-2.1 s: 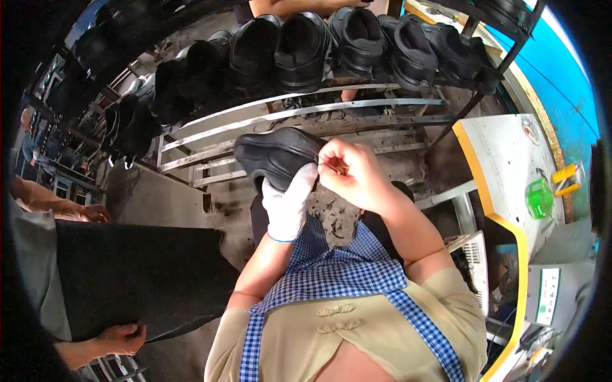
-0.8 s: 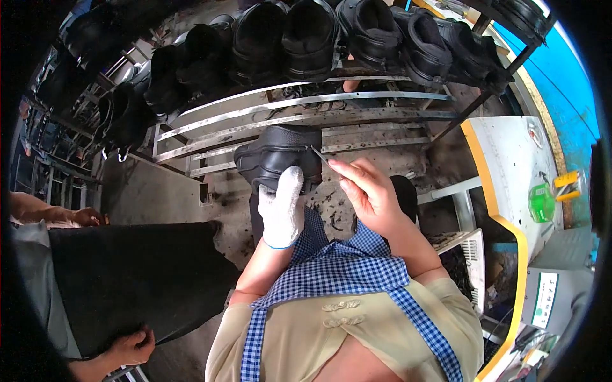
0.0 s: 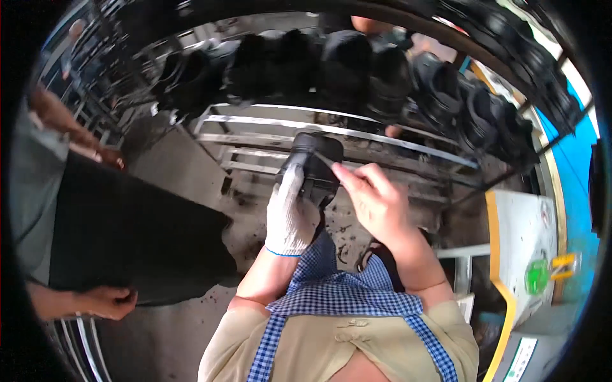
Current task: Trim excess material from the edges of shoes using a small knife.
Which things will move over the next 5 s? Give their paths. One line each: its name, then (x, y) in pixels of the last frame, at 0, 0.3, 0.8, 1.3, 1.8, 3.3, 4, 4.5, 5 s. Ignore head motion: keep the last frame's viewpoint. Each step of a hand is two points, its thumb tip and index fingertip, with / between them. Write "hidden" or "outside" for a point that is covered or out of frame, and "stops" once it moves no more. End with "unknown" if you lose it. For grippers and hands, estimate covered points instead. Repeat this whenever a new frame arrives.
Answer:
small knife with yellow handle: (327, 161) (277, 148) (269, 145) (288, 170) (345, 200) hidden (405, 193) (400, 192) (409, 186)
black leather shoe: (312, 168) (235, 156) (221, 152) (201, 162) (86, 115) hidden hidden hidden (123, 216)
left hand: (293, 168)/(306, 157) (243, 163)/(258, 147) (246, 159)/(256, 149) (185, 163)/(212, 138) (92, 164)/(90, 116) (279, 210)/(293, 211) (273, 205)/(288, 203) (117, 225)/(129, 182) (183, 196)/(190, 187)
right hand: (354, 188)/(342, 167) (316, 172)/(285, 152) (298, 171)/(279, 152) (309, 191)/(295, 173) (352, 211)/(347, 194) (399, 198)/(406, 206) (399, 198)/(404, 207) (395, 196)/(398, 208) (392, 208)/(394, 218)

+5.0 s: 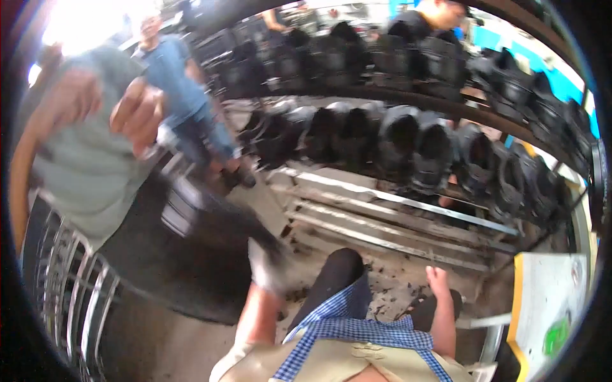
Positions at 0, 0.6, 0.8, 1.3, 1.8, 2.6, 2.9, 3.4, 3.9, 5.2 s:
small knife with yellow handle: (442, 249) (453, 232) hidden hidden hidden (422, 264) (403, 239) (398, 234) (397, 253) (405, 260)
black leather shoe: (206, 220) (414, 246) (412, 245) (395, 249) (387, 262) (383, 265) (383, 261) (379, 266) (377, 265) (380, 271)
left hand: (246, 226)/(254, 220) (358, 267)/(370, 262) (362, 262)/(372, 258) (381, 265)/(387, 258) (375, 281)/(372, 256) (381, 270)/(388, 241) (385, 261)/(387, 235) (388, 268)/(391, 235) (384, 269)/(386, 237) (387, 276)/(389, 244)
right hand: (427, 270)/(428, 280) (408, 276)/(433, 225) (401, 272)/(437, 228) (386, 288)/(416, 238) (400, 298)/(385, 291) (403, 269)/(408, 254) (382, 272)/(399, 245) (400, 256)/(402, 237) (415, 266)/(405, 255) (425, 272)/(415, 262)

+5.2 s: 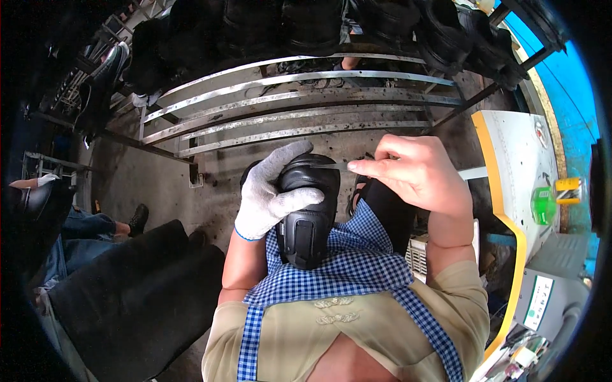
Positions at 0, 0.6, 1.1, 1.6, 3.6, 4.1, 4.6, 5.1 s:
small knife with yellow handle: (337, 166) (344, 154) (372, 168) hidden hidden hidden hidden (365, 148)
black leather shoe: (307, 210) (306, 204) (288, 164) (306, 163) hidden hidden hidden hidden
left hand: (322, 199)/(304, 147) (320, 190)/(303, 142) (205, 144)/(223, 124) (217, 160)/(217, 120) (265, 187)/(273, 176) (274, 197)/(277, 185) (262, 196)/(267, 185) (258, 145)/(287, 122)
right hand: (373, 172)/(354, 166) (369, 169)/(357, 153) (346, 217)/(348, 160) (366, 208)/(361, 174) unknown

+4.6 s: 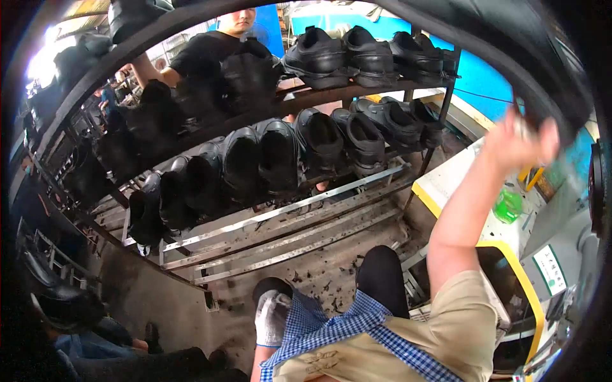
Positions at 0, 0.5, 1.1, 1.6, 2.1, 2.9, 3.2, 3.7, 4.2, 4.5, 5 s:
small knife with yellow handle: (517, 110) (328, 246) (318, 265) (324, 276) (296, 289) (302, 288) (295, 289) (320, 268) (289, 288) (305, 298) (321, 249)
black leather shoe: (531, 67) (294, 252) (280, 260) (278, 263) (266, 266) (273, 265) (269, 266) (268, 265) (264, 269) (269, 266) (278, 267)
left hand: (272, 300)/(274, 292) (261, 259)/(276, 244) (278, 269)/(280, 249) (273, 274)/(275, 253) (293, 278)/(288, 264) (288, 276)/(289, 263) (289, 275)/(289, 265) (261, 275)/(262, 256) (289, 275)/(286, 265) (268, 277)/(269, 263) (287, 282)/(286, 271)
right hand: (543, 122)/(543, 96) (315, 264)/(306, 214) (308, 261)/(295, 251) (307, 265)/(299, 256) (303, 266)/(304, 262) (309, 270)/(306, 265) (306, 268)/(306, 262) (310, 271)/(307, 262) (304, 263)/(299, 261) (311, 277)/(310, 270) (314, 268)/(307, 246)

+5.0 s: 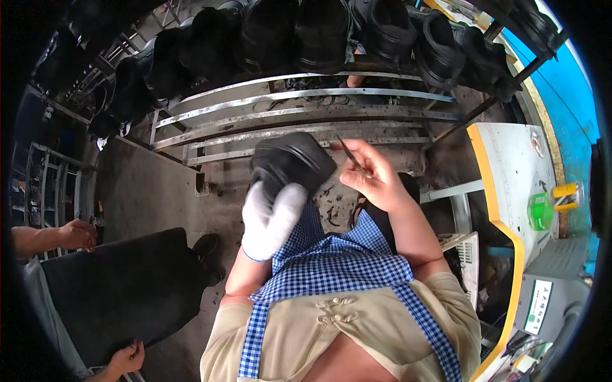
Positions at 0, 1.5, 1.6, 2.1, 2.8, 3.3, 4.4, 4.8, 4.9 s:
small knife with yellow handle: (352, 158) (328, 219) (326, 222) (370, 178) (410, 196) (431, 183) hidden hidden hidden
black leather shoe: (292, 166) (307, 230) (306, 231) (305, 208) (322, 172) (342, 177) (500, 69) hidden hidden
left hand: (299, 192)/(299, 174) (329, 222)/(326, 179) (330, 219)/(326, 178) (298, 201)/(294, 148) (264, 172)/(244, 134) (299, 188)/(262, 129) (376, 215)/(378, 137) (298, 196)/(293, 161) (279, 202)/(275, 170)
right hand: (336, 180)/(333, 147) (351, 203)/(350, 195) (350, 203)/(350, 191) (360, 188)/(368, 178) (375, 204)/(395, 169) (402, 203)/(412, 168) (464, 162)/(499, 126) unknown

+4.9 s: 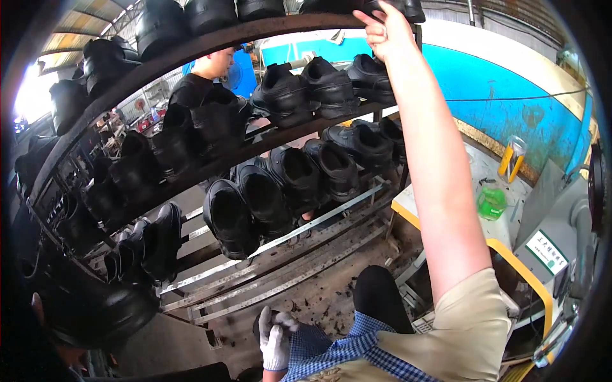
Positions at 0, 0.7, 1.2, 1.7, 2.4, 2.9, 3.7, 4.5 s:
small knife with yellow handle: hidden hidden hidden hidden (319, 308) (329, 305) (357, 273) hidden
black leather shoe: (339, 6) (384, 9) (384, 9) hidden hidden hidden hidden hidden
black leather shoe: (261, 9) (262, 12) (311, 158) (348, 281) (288, 302) (295, 305) (265, 300) (297, 307)
left hand: (277, 328)/(267, 309) (269, 330)/(264, 318) (277, 327)/(275, 316) (277, 324)/(260, 305) (304, 309)/(298, 295) (307, 312)/(301, 297) (258, 307)/(257, 296) (267, 307)/(237, 292)
right hand: (366, 4)/(349, 12) (272, 7)/outside outside (370, 267)/(362, 231) (319, 304)/(307, 293) (316, 295)/(315, 293) (344, 289)/(339, 286) (339, 321)/(324, 312)

